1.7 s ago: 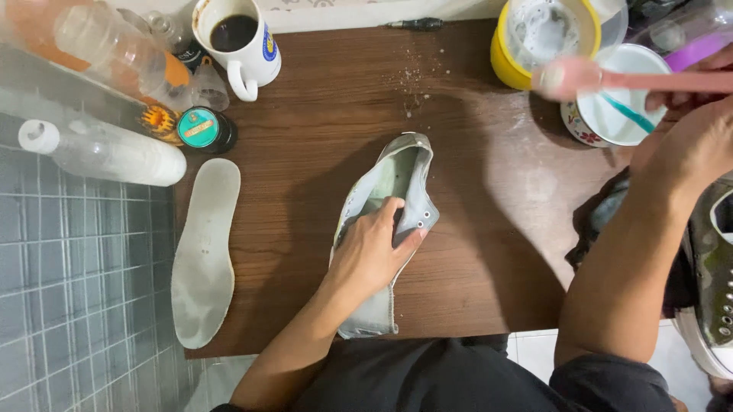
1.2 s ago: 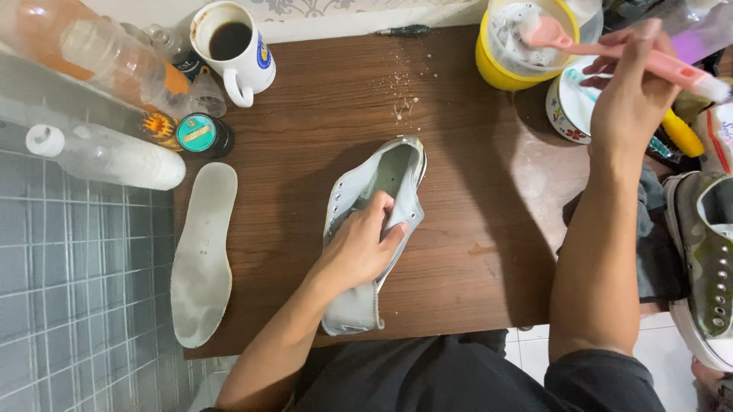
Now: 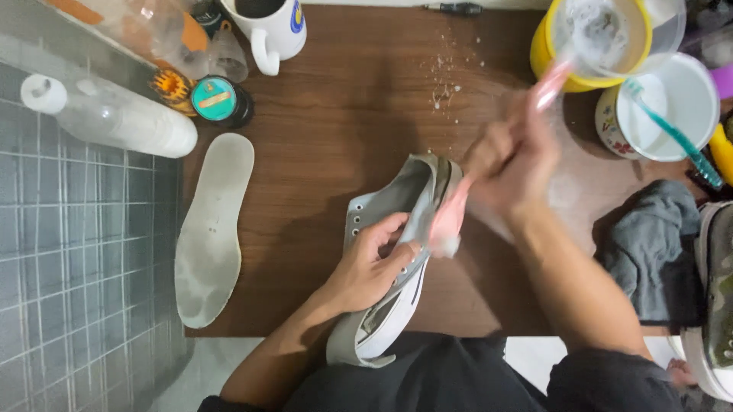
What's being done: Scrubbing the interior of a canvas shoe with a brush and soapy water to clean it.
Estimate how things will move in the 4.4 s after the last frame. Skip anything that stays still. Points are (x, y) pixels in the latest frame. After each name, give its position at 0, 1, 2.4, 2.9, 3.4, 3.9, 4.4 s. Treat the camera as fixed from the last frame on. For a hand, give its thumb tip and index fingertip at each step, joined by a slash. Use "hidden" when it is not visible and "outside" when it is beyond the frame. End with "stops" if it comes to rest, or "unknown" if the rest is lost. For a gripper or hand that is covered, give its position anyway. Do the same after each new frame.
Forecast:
pink long-handled brush: (498, 158) (516, 122) (509, 106) (477, 155) (488, 117) (522, 123) (474, 194)
left hand: (415, 243)/(427, 226) (408, 222)/(418, 228) (422, 246)/(427, 221) (425, 266)/(431, 215) (431, 264)/(438, 227) (397, 229)/(419, 200) (404, 229)/(426, 205)
right hand: (543, 90)/(519, 134) (556, 64)/(529, 116) (536, 59)/(523, 97) (515, 89)/(498, 137) (523, 44)/(512, 99) (567, 78)/(534, 121) (517, 123)/(499, 172)

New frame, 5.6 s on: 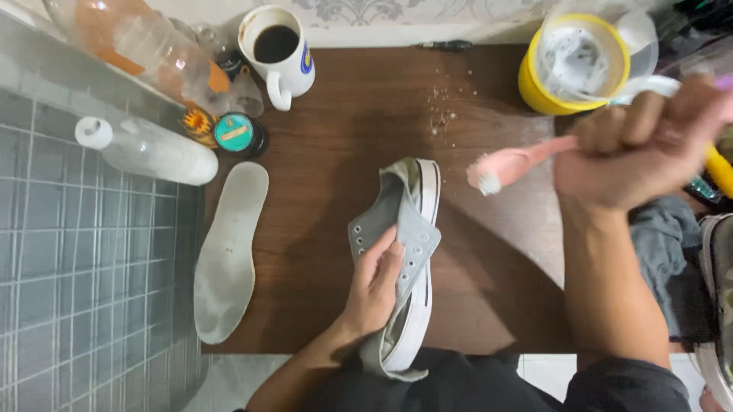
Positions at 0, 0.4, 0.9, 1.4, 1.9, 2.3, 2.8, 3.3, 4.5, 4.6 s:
gray-lined canvas shoe: (401, 261) (402, 248) (417, 263) (417, 260) (429, 278) (434, 269) (426, 258) (425, 235) (388, 224) (380, 221)
pink long-handled brush: (613, 135) (626, 224) (607, 240) (557, 231) (485, 188) (497, 173) (597, 178) (647, 206) (594, 120) (539, 125)
left hand: (397, 249)/(400, 227) (433, 254)/(434, 223) (392, 235)/(376, 199) (381, 231)/(394, 217) (398, 259)/(415, 244) (392, 255)/(408, 229) (382, 240)/(392, 211) (411, 259)/(411, 228) (408, 252)/(379, 263) (404, 251)/(382, 259)
right hand: (720, 111)/(657, 140) (723, 224)/(694, 247) (696, 230)/(651, 254) (622, 195)/(588, 237) (538, 131)/(522, 177) (527, 136)/(496, 181) (690, 184)/(665, 204) (723, 192)/(702, 204) (669, 103)/(642, 112) (584, 96)/(568, 108)

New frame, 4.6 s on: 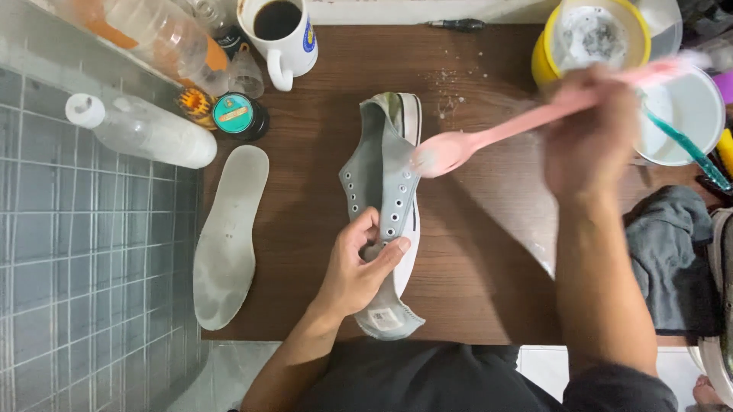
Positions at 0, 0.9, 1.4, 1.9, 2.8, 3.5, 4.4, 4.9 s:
gray-lined canvas shoe: (385, 209) (371, 213) (371, 204) (376, 208) (380, 209) (381, 199) (377, 199) (375, 201)
pink long-handled brush: (555, 111) (429, 128) (468, 81) (429, 139) (431, 173) (454, 128) (439, 130) (417, 163)
left hand: (409, 241)/(386, 249) (400, 241)/(367, 176) (375, 256)/(357, 216) (390, 264)/(371, 244) (400, 271)/(373, 254) (402, 292)/(375, 258) (404, 285)/(367, 257) (408, 282)/(367, 256)
right hand: (606, 81)/(588, 93) (447, 53)/(458, 89) (480, 27)/(482, 58) (438, 71)/(449, 110) (440, 108)/(460, 140) (460, 89)/(469, 123) (441, 85)/(458, 115) (429, 89)/(444, 126)

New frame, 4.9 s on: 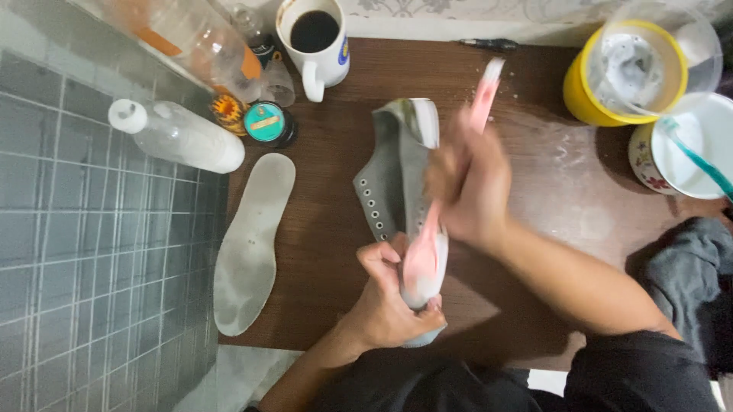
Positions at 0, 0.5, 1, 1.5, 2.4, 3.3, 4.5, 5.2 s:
gray-lined canvas shoe: (403, 215) (408, 217) (401, 219) (397, 220) (405, 221) (431, 229) (407, 218) (405, 218)
pink long-handled brush: (450, 181) (480, 109) (460, 133) (462, 128) (492, 102) (521, 83) (507, 98) (490, 122)
left hand: (432, 298)/(394, 271) (435, 299)/(396, 270) (430, 305)/(388, 275) (425, 304)/(385, 275) (430, 307)/(390, 270) (433, 326)/(424, 303) (406, 272)/(428, 250) (404, 272)/(428, 254)
right hand: (468, 108)/(480, 146) (471, 85)/(491, 102) (469, 82)/(481, 113) (487, 70)/(488, 111) (490, 69)/(503, 94) (541, 43)/(543, 79) (523, 62)/(515, 96) (519, 67)/(513, 108)

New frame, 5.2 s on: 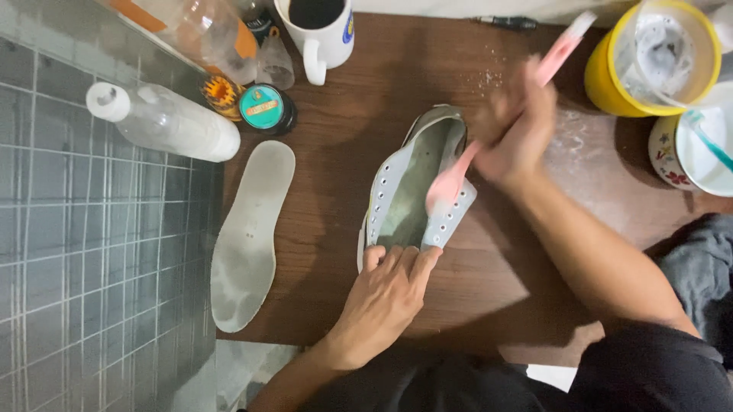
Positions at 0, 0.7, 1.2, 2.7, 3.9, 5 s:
gray-lined canvas shoe: (410, 212) (410, 212) (412, 216) (414, 219) (422, 224) (427, 204)
pink long-handled brush: (507, 111) (525, 94) (511, 123) (501, 123) (515, 144) (731, 126)
left hand: (408, 268)/(434, 251) (405, 274)/(434, 252) (420, 307)/(415, 263) (436, 318)/(401, 277) (447, 320)/(413, 270) (417, 266)/(458, 242)
right hand: (544, 50)/(533, 96) (544, 48)/(539, 92) (550, 51)/(537, 103) (503, 85)/(516, 131) (522, 92)/(525, 136) outside

